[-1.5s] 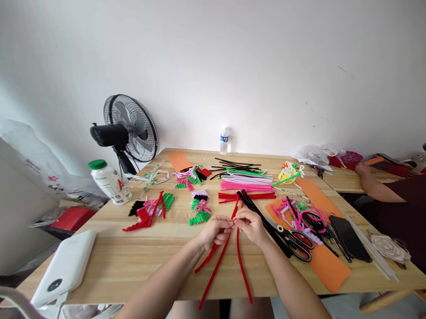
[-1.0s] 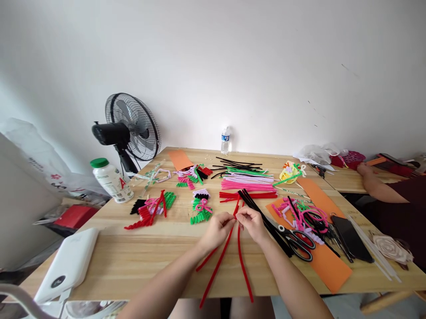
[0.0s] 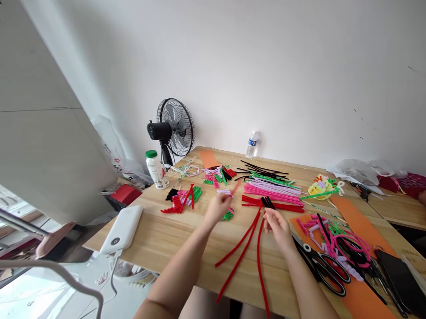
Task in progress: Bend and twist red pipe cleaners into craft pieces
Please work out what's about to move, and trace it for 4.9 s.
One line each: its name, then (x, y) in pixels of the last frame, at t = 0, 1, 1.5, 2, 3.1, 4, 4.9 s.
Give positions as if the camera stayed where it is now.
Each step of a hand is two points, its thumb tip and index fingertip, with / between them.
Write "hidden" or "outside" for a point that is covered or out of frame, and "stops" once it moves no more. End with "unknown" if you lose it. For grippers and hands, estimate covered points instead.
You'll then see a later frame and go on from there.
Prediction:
red pipe cleaner: (259, 260) (267, 251) (258, 234) (256, 231) (255, 233) (256, 237) (272, 241)
left hand: (230, 199)/(232, 203) (255, 224)/(254, 224) (261, 229)/(259, 235) (255, 217)/(253, 222) (250, 210)/(246, 214) (251, 217)/(246, 218) (255, 233)/(263, 236)
right hand: (267, 215)/(264, 211) (264, 220)/(264, 214) (264, 219)/(262, 212) (260, 226)/(259, 226) (254, 228)/(253, 228) (252, 229)/(250, 228) (258, 232)/(261, 235)

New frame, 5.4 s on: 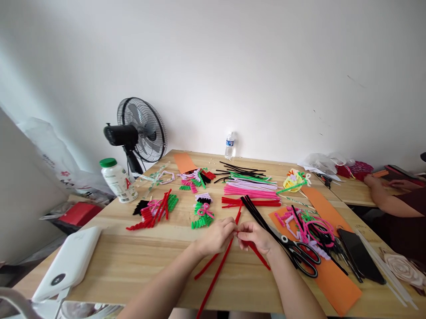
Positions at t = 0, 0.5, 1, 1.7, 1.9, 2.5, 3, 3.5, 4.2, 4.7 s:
red pipe cleaner: (248, 242) (238, 227) (246, 237) (239, 227) (239, 228) (242, 225) (244, 226) (243, 225) (242, 223) (242, 227)
left hand: (234, 232)/(237, 235) (233, 225)/(229, 227) (233, 228)/(239, 229) (232, 227)/(231, 231) (234, 229)/(232, 231) (228, 222)/(228, 224) (233, 225)/(230, 230) (232, 230)/(237, 228) (235, 227)/(234, 228) (235, 229)/(229, 238)
right hand: (237, 234)/(239, 235) (234, 227)/(233, 230) (236, 228)/(238, 229) (235, 229)/(235, 231) (233, 230)/(234, 231) (245, 225)/(239, 218) (236, 229)/(234, 229) (238, 226)/(241, 232) (237, 224)/(237, 228) (238, 230)/(238, 231)

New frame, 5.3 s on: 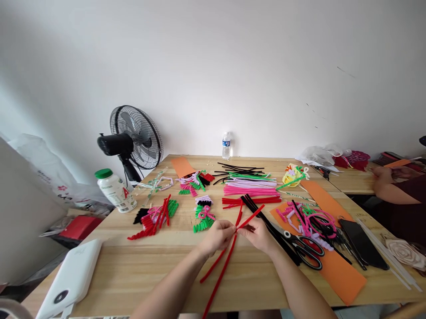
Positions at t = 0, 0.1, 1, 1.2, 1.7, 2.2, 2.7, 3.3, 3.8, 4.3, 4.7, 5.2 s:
left hand: (237, 227)/(231, 235) (237, 229)/(231, 236) (238, 227)/(234, 234) (236, 228)/(240, 225) (238, 228)/(234, 234) (238, 226)/(234, 234) (233, 228)/(236, 232) (235, 228)/(238, 225) (239, 233)/(237, 239) (235, 227)/(236, 232) (239, 229)/(235, 237) (239, 230)/(236, 238)
right hand: (237, 230)/(237, 231) (236, 231)/(236, 233) (237, 227)/(238, 229) (238, 221)/(240, 227) (236, 227)/(237, 230) (237, 227)/(237, 228) (236, 221)/(240, 227) (236, 222)/(239, 228) (238, 229)/(239, 234) (238, 221)/(239, 226) (238, 227)/(239, 229) (239, 226)/(240, 230)

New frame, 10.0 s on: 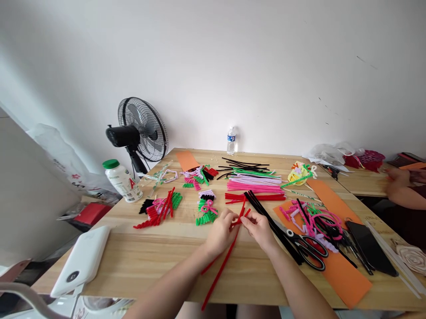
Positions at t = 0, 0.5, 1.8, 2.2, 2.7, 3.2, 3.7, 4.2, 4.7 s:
red pipe cleaner: (240, 222) (241, 223) (238, 223) (236, 230) (239, 224) (239, 221) (238, 221) (240, 224) (231, 239)
left hand: (242, 224)/(242, 221) (242, 225)/(241, 226) (239, 225)/(239, 224) (241, 231)/(237, 234) (243, 227)/(240, 233) (242, 226)/(244, 230) (241, 224)/(242, 224) (242, 226)/(241, 225) (243, 230)/(239, 236)
right hand: (242, 216)/(244, 224) (242, 217)/(244, 225) (240, 217)/(242, 223) (241, 226)/(243, 229) (242, 224)/(243, 227) (242, 215)/(245, 224) (241, 215)/(243, 222) (244, 217)/(245, 222) (242, 229)/(243, 231)

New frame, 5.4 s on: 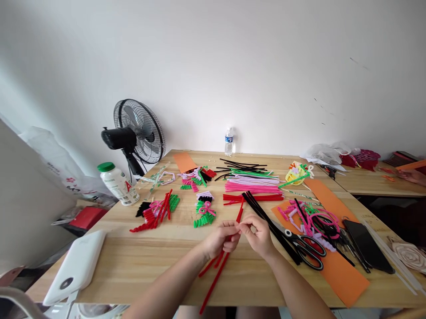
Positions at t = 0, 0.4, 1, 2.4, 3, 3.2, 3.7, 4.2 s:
red pipe cleaner: (230, 237) (228, 239) (229, 241) (177, 192) (160, 206) stops
red pipe cleaner: (211, 262) (211, 262) (211, 262) (211, 262) (211, 262) (211, 262) (222, 238) (234, 232)
red pipe cleaner: (222, 266) (222, 266) (222, 266) (222, 266) (222, 266) (222, 266) (221, 255) (218, 256)
left hand: (240, 229)/(238, 233) (240, 230)/(238, 235) (241, 233)/(241, 238) (177, 196)/(177, 200) (190, 203)/(192, 199) (233, 227)/(231, 223) (233, 221)/(230, 224) (239, 221)/(238, 228)
right hand: (241, 225)/(241, 229) (240, 226)/(241, 231) (241, 227)/(243, 233) (250, 207)/(248, 208) (237, 227)/(235, 224) (238, 227)/(236, 222) (240, 221)/(239, 222) (239, 218)/(239, 221)

